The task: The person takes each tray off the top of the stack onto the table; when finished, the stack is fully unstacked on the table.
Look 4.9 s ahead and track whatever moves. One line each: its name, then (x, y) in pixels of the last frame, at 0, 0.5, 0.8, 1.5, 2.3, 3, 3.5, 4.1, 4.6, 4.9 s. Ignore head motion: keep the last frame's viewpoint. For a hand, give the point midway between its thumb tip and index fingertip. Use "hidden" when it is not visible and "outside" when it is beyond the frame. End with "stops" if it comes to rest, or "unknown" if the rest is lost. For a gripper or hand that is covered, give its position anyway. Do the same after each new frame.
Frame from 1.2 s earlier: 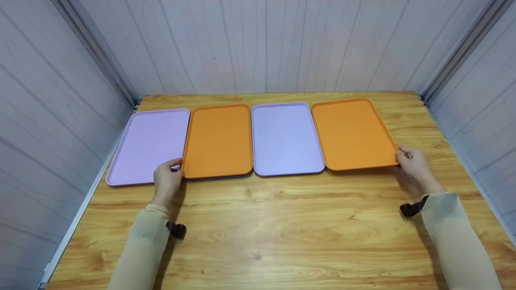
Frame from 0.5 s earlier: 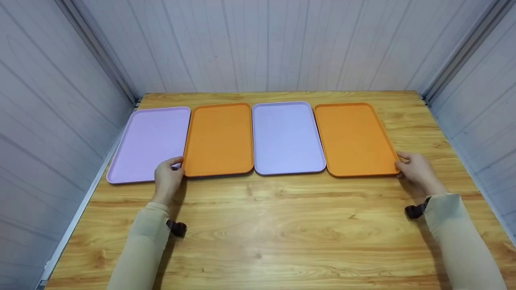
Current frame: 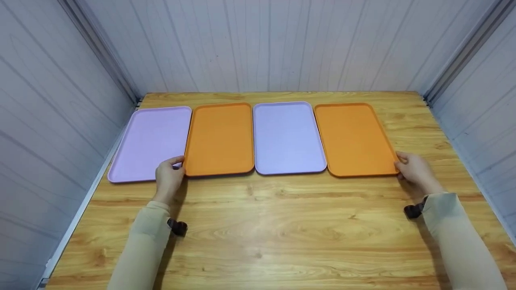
right hand: (394, 154) (392, 153) (392, 154) (391, 154) (386, 149) (342, 146) (309, 146) (278, 145) (257, 151) (249, 153)

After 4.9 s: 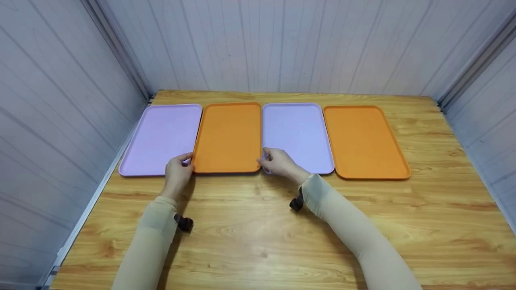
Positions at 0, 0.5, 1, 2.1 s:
orange plastic tray: (230, 138) (230, 137) (229, 137) (248, 133)
right hand: (257, 153) (253, 152) (256, 150) (282, 141)

